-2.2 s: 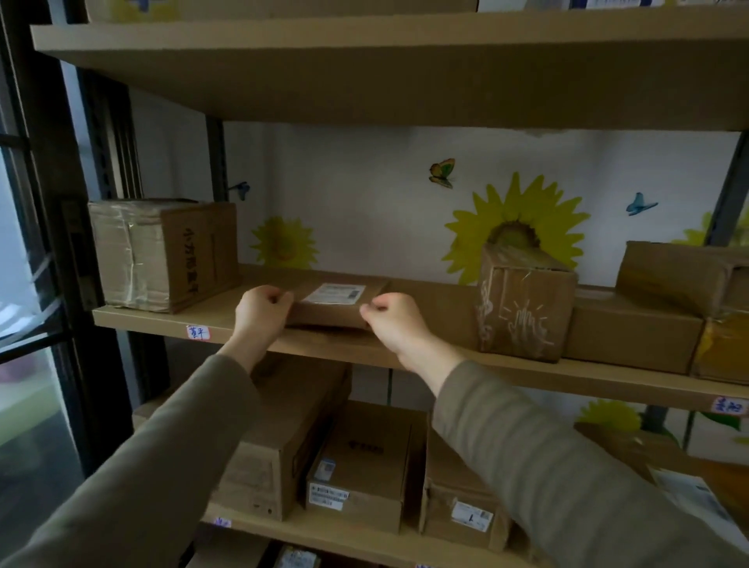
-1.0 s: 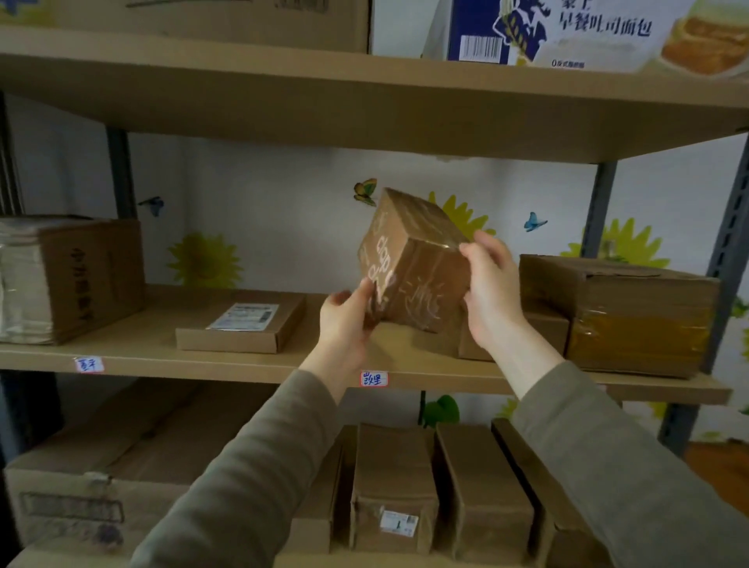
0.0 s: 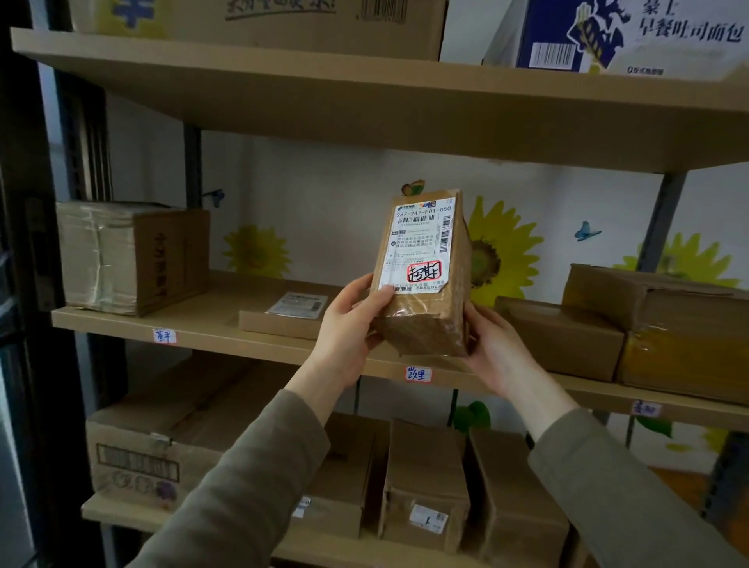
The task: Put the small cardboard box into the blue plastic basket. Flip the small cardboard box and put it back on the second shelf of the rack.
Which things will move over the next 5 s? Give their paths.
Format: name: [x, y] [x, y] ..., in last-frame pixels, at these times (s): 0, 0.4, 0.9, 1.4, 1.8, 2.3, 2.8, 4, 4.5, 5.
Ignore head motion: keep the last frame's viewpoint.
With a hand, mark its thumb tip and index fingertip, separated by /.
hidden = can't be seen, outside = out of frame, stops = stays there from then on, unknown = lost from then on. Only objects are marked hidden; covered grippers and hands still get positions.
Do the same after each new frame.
small cardboard box wrapped in clear tape: [424, 272] [447, 289] [718, 496] outside outside outside outside outside outside hidden
left hand: [391, 288]/[383, 277] [414, 291]/[412, 292] [643, 504]/[655, 489] outside outside outside outside outside outside [598, 409]/[576, 390]
right hand: [462, 305]/[454, 302] [492, 294]/[475, 290] outside/[747, 536] outside outside outside outside outside outside [656, 426]/[645, 398]

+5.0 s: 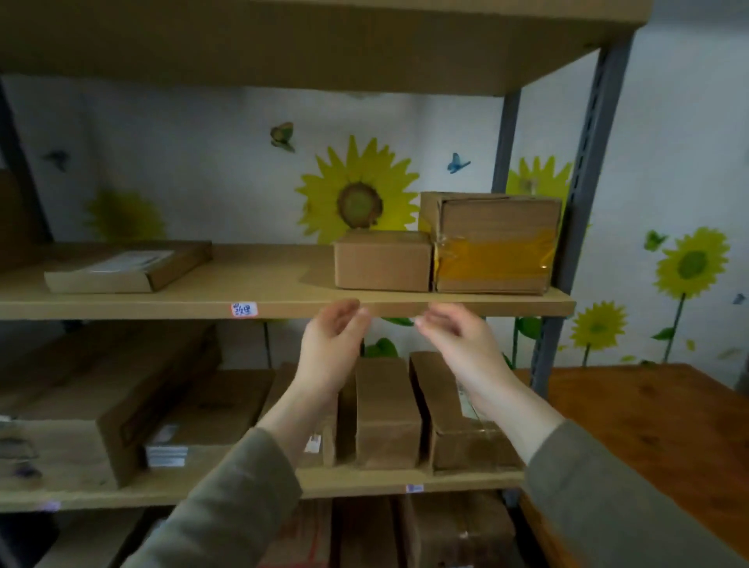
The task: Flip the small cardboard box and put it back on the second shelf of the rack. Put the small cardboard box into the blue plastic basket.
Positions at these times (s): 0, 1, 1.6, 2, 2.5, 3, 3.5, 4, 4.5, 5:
small cardboard box with two red-edged stickers: [383, 260] [346, 260] [335, 200] [327, 218] [319, 219] [504, 384] outside outside outside outside
left hand: [367, 307]/[363, 296] [311, 229]/[309, 227] [268, 194]/[291, 192] [297, 227]/[285, 226] [294, 246]/[251, 209] [457, 389]/[443, 354] outside/[724, 566] outside outside outside
right hand: [416, 313]/[424, 295] [373, 239]/[392, 233] [375, 223]/[366, 213] [372, 205]/[355, 212] [375, 229]/[359, 226] [550, 438]/[558, 408] outside outside outside outside

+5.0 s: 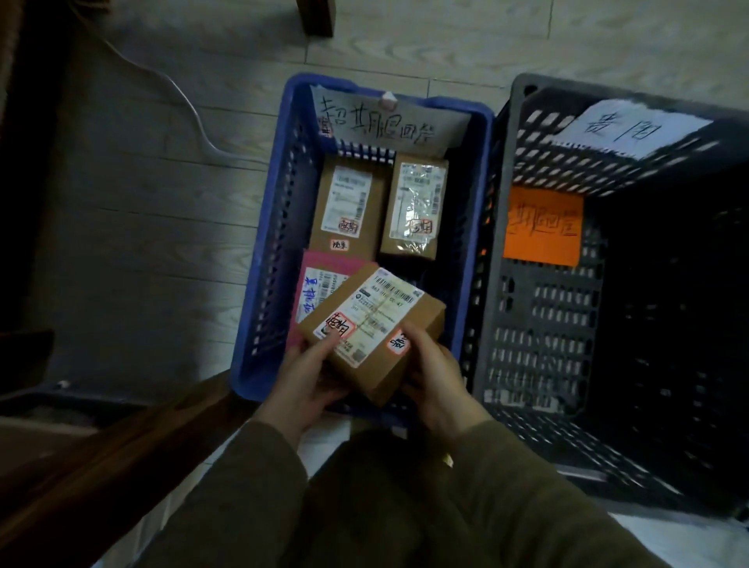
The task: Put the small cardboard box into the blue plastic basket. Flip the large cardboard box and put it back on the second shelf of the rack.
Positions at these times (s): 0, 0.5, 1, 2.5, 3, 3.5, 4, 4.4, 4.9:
small cardboard box with two red-edged stickers: [372, 328] [340, 188] [348, 186] hidden hidden hidden hidden hidden hidden
left hand: [341, 332]/[335, 326] [331, 205]/[327, 214] [338, 219]/[342, 220] unknown
right hand: [400, 325]/[403, 330] [370, 194]/[368, 180] [376, 210]/[366, 195] unknown

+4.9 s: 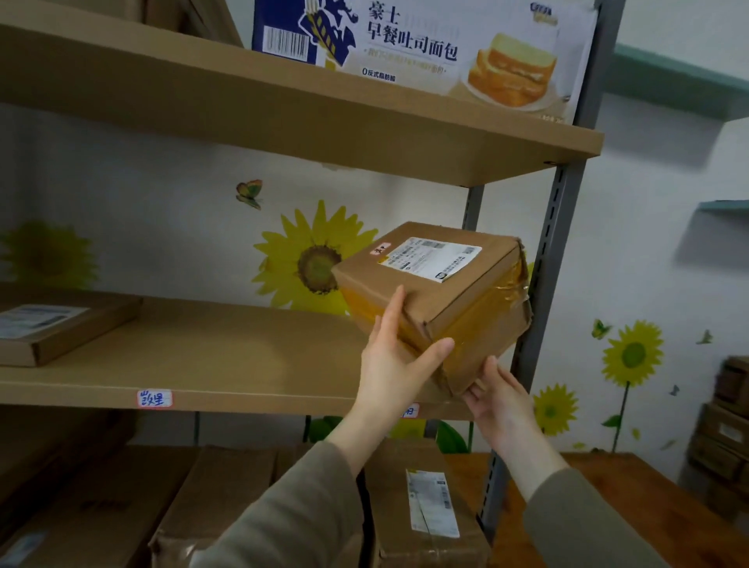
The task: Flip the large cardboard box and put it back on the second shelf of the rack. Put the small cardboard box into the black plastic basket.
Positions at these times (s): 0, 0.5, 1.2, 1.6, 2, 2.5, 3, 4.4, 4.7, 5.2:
large cardboard box with yellow tape: [434, 301] [420, 291] [446, 311] [457, 337] [468, 338] [471, 331] stops
small cardboard box with blue-marked label: [293, 463] [293, 463] [293, 463] [293, 463] [293, 463] [293, 463] [293, 463] [293, 463] [298, 487] [239, 485]
left hand: [458, 341]/[403, 281] [411, 342]/[390, 287] [414, 330]/[407, 273] [431, 317]/[414, 272] [453, 324]/[419, 279] [403, 545]/[391, 519] [392, 546]/[382, 537] [308, 534]/[302, 521] [306, 530]/[295, 535] [286, 514]/[298, 501]
right hand: [486, 356]/[469, 351] [535, 316]/[516, 321] [516, 324]/[497, 338] [500, 353]/[503, 352] [522, 359]/[519, 356] [499, 533]/[501, 533] [473, 539]/[477, 542] [435, 542]/[436, 526] [334, 511]/[350, 492] [355, 510]/[361, 510]

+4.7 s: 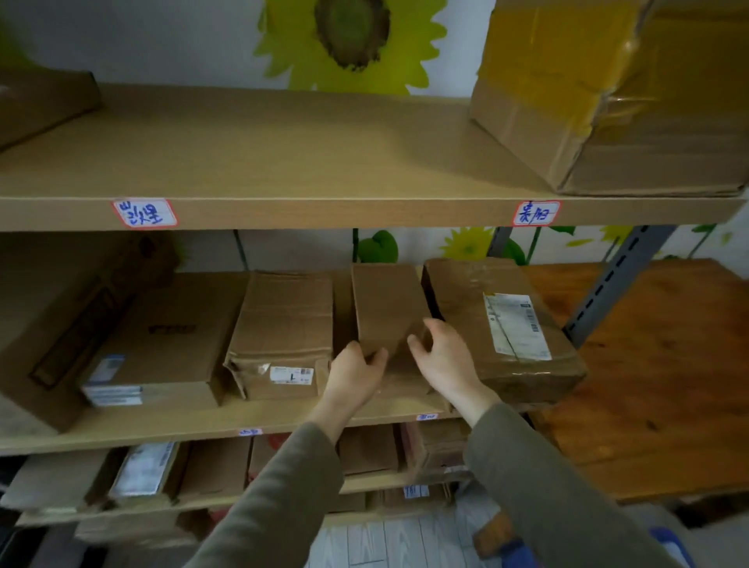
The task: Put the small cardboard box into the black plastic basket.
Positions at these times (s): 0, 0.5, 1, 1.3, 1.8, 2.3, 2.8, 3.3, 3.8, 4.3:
small cardboard box with blue-marked label: [390, 322] [384, 341] [397, 322] [395, 321] [378, 340] [442, 539] outside hidden outside outside
left hand: [382, 347]/[369, 350] [364, 339]/[375, 326] [364, 336]/[368, 327] [378, 353]/[340, 316] [353, 380]/[330, 356] [404, 556]/[408, 488] outside outside outside outside
right hand: [410, 330]/[424, 310] [441, 331]/[447, 331] [424, 336]/[418, 347] [450, 346]/[425, 346] [436, 359]/[438, 336] [500, 563]/[496, 547] outside unknown

